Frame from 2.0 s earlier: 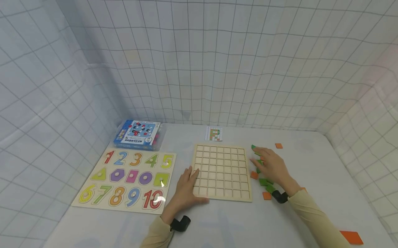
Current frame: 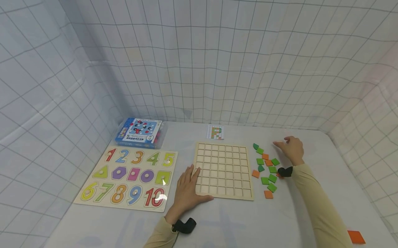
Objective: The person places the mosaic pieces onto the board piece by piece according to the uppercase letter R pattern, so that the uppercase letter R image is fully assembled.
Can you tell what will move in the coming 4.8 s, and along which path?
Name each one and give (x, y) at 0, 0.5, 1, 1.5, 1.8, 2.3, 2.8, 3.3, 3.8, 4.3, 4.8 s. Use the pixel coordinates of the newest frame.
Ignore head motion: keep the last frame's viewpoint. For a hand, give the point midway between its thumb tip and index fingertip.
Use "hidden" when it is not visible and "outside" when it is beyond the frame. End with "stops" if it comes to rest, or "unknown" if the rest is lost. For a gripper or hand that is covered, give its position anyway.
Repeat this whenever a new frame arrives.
orange square mosaic tile: hidden (280, 145) (280, 145) (280, 144) (280, 143) (272, 140) (248, 137) (223, 144) (216, 150) stops
right hand: (274, 142) (275, 144) (275, 145) (274, 144) (274, 144) (267, 140) (242, 137) (216, 145) (209, 151) stops

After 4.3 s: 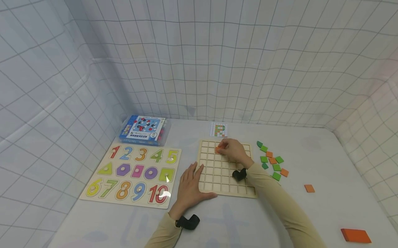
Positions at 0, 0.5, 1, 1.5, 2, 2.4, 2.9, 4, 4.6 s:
green square mosaic tile: (264, 149) (264, 149) (264, 149) (264, 149) (264, 149) (264, 149) (263, 149) (263, 149) (239, 146)
right hand: (212, 150) (212, 150) (213, 151) (225, 142) (253, 134) (260, 140) (258, 146) (257, 149) (234, 147)

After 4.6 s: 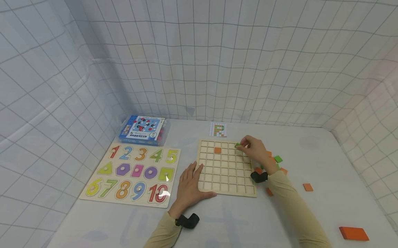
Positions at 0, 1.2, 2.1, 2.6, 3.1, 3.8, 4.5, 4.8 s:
green square mosaic tile: (238, 145) (217, 156) stops
right hand: (233, 147) (212, 155) (212, 156) (213, 157) (231, 146) (261, 142) (262, 151) (262, 153)

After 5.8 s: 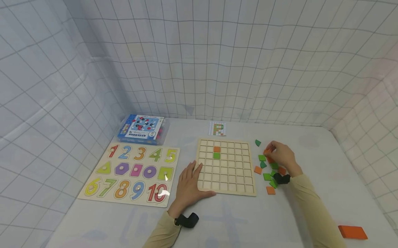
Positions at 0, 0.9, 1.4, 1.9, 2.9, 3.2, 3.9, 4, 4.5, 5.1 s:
orange square mosaic tile: (267, 152) (224, 156) (216, 162) stops
right hand: (260, 152) (217, 158) (211, 162) (211, 161) (220, 159) (236, 151) (257, 152) (256, 153) (255, 156) (254, 158)

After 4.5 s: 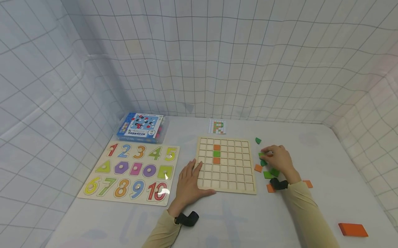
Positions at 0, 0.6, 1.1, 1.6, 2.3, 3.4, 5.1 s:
green square mosaic tile: (262, 156) (262, 156) (262, 155) (241, 156) (217, 166) stops
right hand: (255, 154) (254, 156) (254, 157) (234, 157) (209, 165) (211, 168) (278, 154)

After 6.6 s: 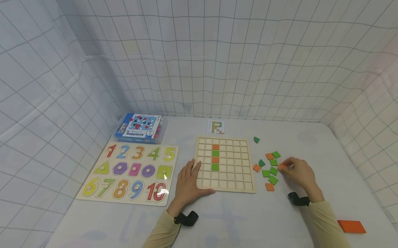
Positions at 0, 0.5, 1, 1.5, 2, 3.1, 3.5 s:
orange square mosaic tile: (282, 167) (277, 166) (236, 164) (216, 173) stops
right hand: (274, 168) (269, 166) (230, 165) (210, 173) (209, 175) (211, 175) (226, 162)

